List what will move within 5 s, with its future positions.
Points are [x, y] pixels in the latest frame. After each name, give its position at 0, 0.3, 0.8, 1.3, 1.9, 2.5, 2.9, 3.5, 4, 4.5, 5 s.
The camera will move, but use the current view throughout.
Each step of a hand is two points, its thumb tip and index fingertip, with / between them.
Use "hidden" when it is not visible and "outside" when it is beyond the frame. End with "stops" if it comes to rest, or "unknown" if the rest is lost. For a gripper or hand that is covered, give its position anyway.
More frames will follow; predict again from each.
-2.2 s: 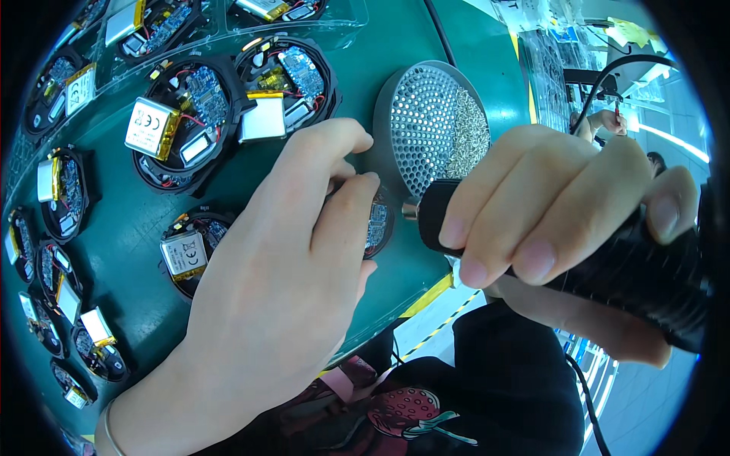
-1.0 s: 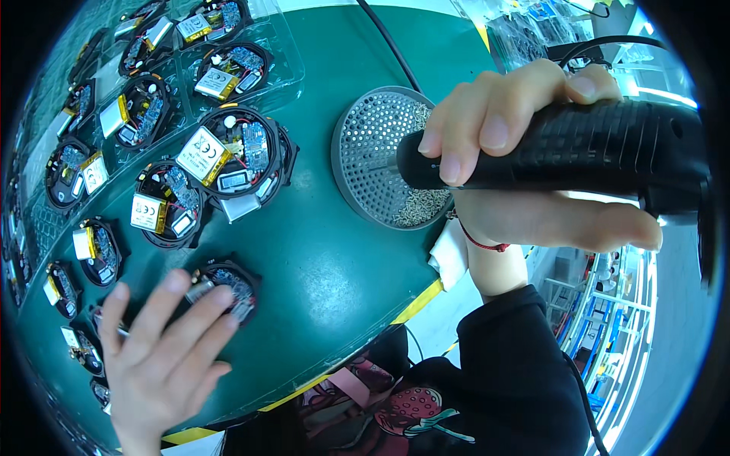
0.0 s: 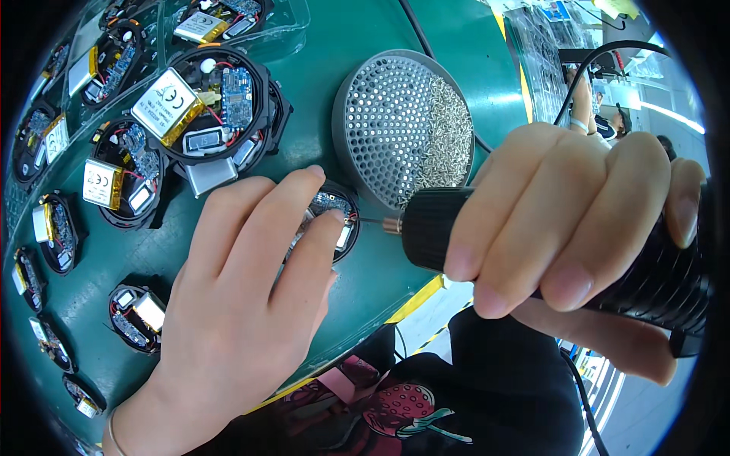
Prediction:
black electric screwdriver: [559, 251] [555, 248] [542, 283] [546, 252] [538, 294] [533, 296] [557, 266] [554, 294] [585, 156] [576, 148] [561, 248]
left hand: [299, 280]/[324, 226] [299, 277]/[324, 224] [299, 276]/[319, 226] [296, 278]/[326, 225] [300, 273]/[324, 223] [301, 275]/[324, 219] [308, 274]/[331, 224] [304, 275]/[328, 220] [300, 285]/[339, 233] [316, 288]/[322, 247] [321, 284]/[321, 240]
right hand: [619, 398]/[684, 223] [603, 413]/[679, 234] [568, 444]/[670, 307] [585, 433]/[674, 260] [566, 450]/[668, 299] unknown

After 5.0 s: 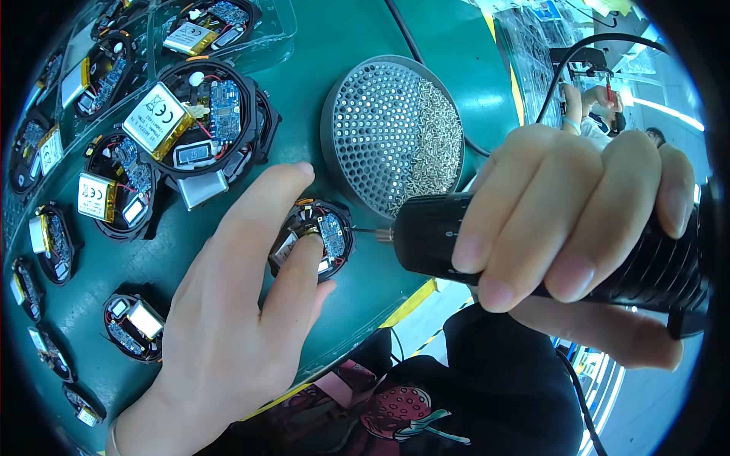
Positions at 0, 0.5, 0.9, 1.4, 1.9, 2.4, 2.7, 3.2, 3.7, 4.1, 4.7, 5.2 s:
black electric screwdriver: [553, 251] [551, 261] [547, 289] [561, 224] [563, 218] [565, 227] [563, 227] [569, 239] [555, 239] [545, 248] [576, 174] [589, 133]
round black watch case with circuit board and battery: [313, 239] [323, 240] [315, 236] [318, 234] [318, 234] [318, 234] [318, 234] [323, 235] [326, 237] [327, 236] [312, 193] [275, 215]
left hand: [314, 291]/[313, 247] [309, 290]/[322, 249] [303, 282]/[314, 244] [323, 287]/[332, 263] [323, 288]/[331, 276] [322, 283]/[328, 274] [332, 285]/[333, 269] [337, 282]/[339, 235] [327, 279]/[331, 234] [328, 276]/[326, 237] [294, 260]/[319, 230] [246, 396]/[246, 371]
right hand: [633, 390]/[675, 210] [614, 408]/[687, 231] [595, 430]/[686, 266] [677, 306]/[655, 165] [688, 279]/[656, 151] unknown

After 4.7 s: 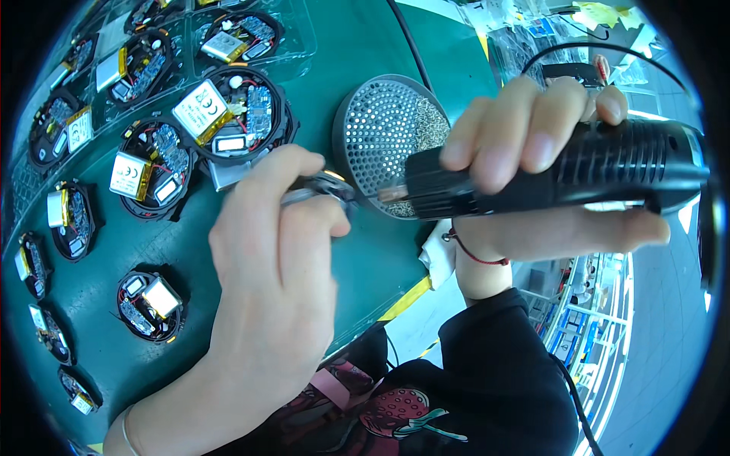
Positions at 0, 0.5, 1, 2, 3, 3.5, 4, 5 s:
black electric screwdriver: [547, 171] [559, 136] [556, 149] [543, 242] [516, 285] [491, 334] [509, 340] [516, 280]
round black watch case with circuit board and battery: [319, 194] [180, 252] stops
round black watch case with circuit board and battery: hidden [267, 342] [327, 260] [331, 245] [312, 252] [298, 260] [298, 277] [335, 261]
left hand: [302, 252]/[329, 221] [250, 383]/[252, 356] [342, 307]/[328, 266] [309, 294]/[334, 254] [303, 306]/[315, 263] [278, 308]/[279, 286] [276, 331]/[287, 295] [300, 265]/[323, 243]
right hand: [649, 259]/[636, 115] [642, 244]/[616, 86] [635, 273]/[631, 115] [634, 357]/[651, 189] [605, 403]/[627, 246] outside/[619, 319] outside/[644, 317] [552, 426]/[607, 253]

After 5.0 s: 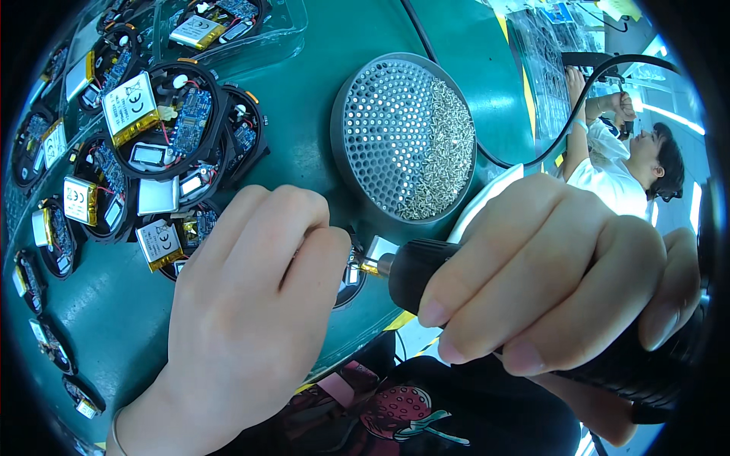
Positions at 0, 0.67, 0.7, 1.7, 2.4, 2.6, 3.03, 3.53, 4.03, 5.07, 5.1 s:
black electric screwdriver: [547, 319] [549, 312] [548, 311] [542, 331] [591, 151] [590, 151] [593, 202] [565, 258] [557, 258] [582, 236] [583, 220]
round black watch case with circuit board and battery: [336, 268] [328, 273] [328, 273] [345, 263] [324, 241] stops
left hand: [297, 271]/[322, 250] [320, 302]/[352, 250] [320, 302]/[352, 249] [337, 309]/[331, 272] [316, 299]/[328, 254] [311, 297]/[326, 246] [312, 294]/[324, 233] [312, 290]/[337, 223] [311, 290]/[311, 257] [309, 285]/[332, 254] [308, 285]/[332, 253]
right hand: outside/[662, 318] [601, 432]/[639, 275] [609, 423]/[644, 278] outside/[658, 385] [665, 293]/[679, 131] [668, 295]/[672, 118] [679, 328]/[696, 182] [633, 392]/[680, 208] [630, 407]/[686, 229] unknown

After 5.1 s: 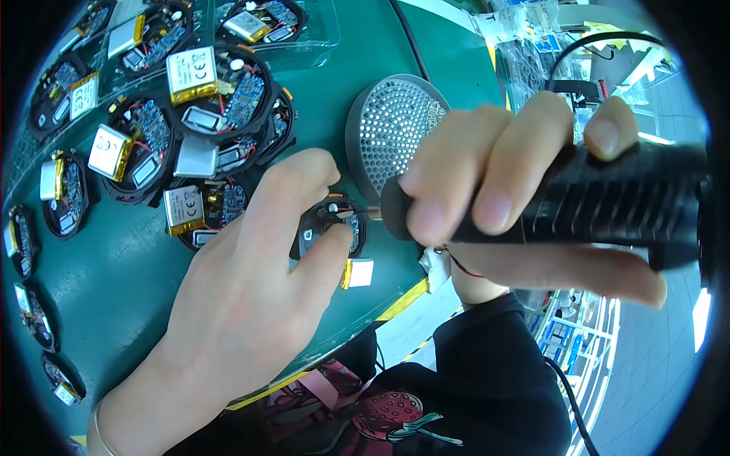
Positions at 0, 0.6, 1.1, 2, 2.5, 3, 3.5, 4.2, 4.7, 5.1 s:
black electric screwdriver: [547, 199] [557, 145] [567, 171] [536, 237] [561, 204] [580, 154] [570, 157] [546, 264] [530, 288] [532, 285]
round black watch case with circuit board and battery: [330, 230] [316, 231] [325, 230] [326, 230] [324, 216] [297, 163] stops
round black watch case with circuit board and battery: hidden hidden hidden hidden hidden [279, 331] [328, 257] [316, 243] [321, 241] [325, 242]
left hand: [309, 273]/[339, 240] [294, 271]/[352, 222] [315, 270]/[322, 238] [317, 272]/[327, 227] [313, 261]/[331, 207] [302, 366]/[296, 299] [314, 324]/[324, 272] [317, 284]/[334, 248] [316, 277]/[325, 250] [324, 287]/[334, 249]
right hand: [632, 317]/[637, 129] [625, 260]/[633, 125] [630, 281]/[645, 168] [597, 351]/[640, 198] [645, 304]/[646, 140] [640, 271]/[634, 108] [628, 275]/[625, 113] [614, 362]/[633, 219] [585, 398]/[627, 255] [601, 398]/[639, 252]

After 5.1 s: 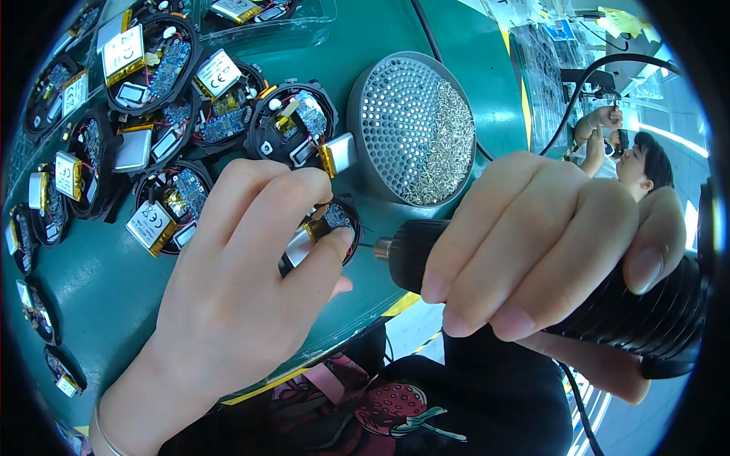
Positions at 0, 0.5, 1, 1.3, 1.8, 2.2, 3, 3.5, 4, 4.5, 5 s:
black electric screwdriver: [547, 285] [550, 274] [549, 265] [546, 273] [522, 338] [572, 254] [581, 138] [568, 240] [549, 236] [554, 237] [546, 265]
left hand: [323, 280]/[332, 240] [322, 267]/[338, 238] [332, 280]/[338, 239] [336, 281]/[338, 239] [322, 262]/[328, 239] [331, 280]/[336, 230] stops
right hand: [613, 416]/[672, 253] [637, 389]/[665, 238] [631, 383]/[669, 222] [618, 392]/[663, 234] [545, 452]/[587, 377] [647, 346]/[664, 236] [651, 272]/[640, 92] [630, 365]/[667, 196] [620, 365]/[650, 189] [626, 385]/[678, 181] [611, 393]/[666, 233]

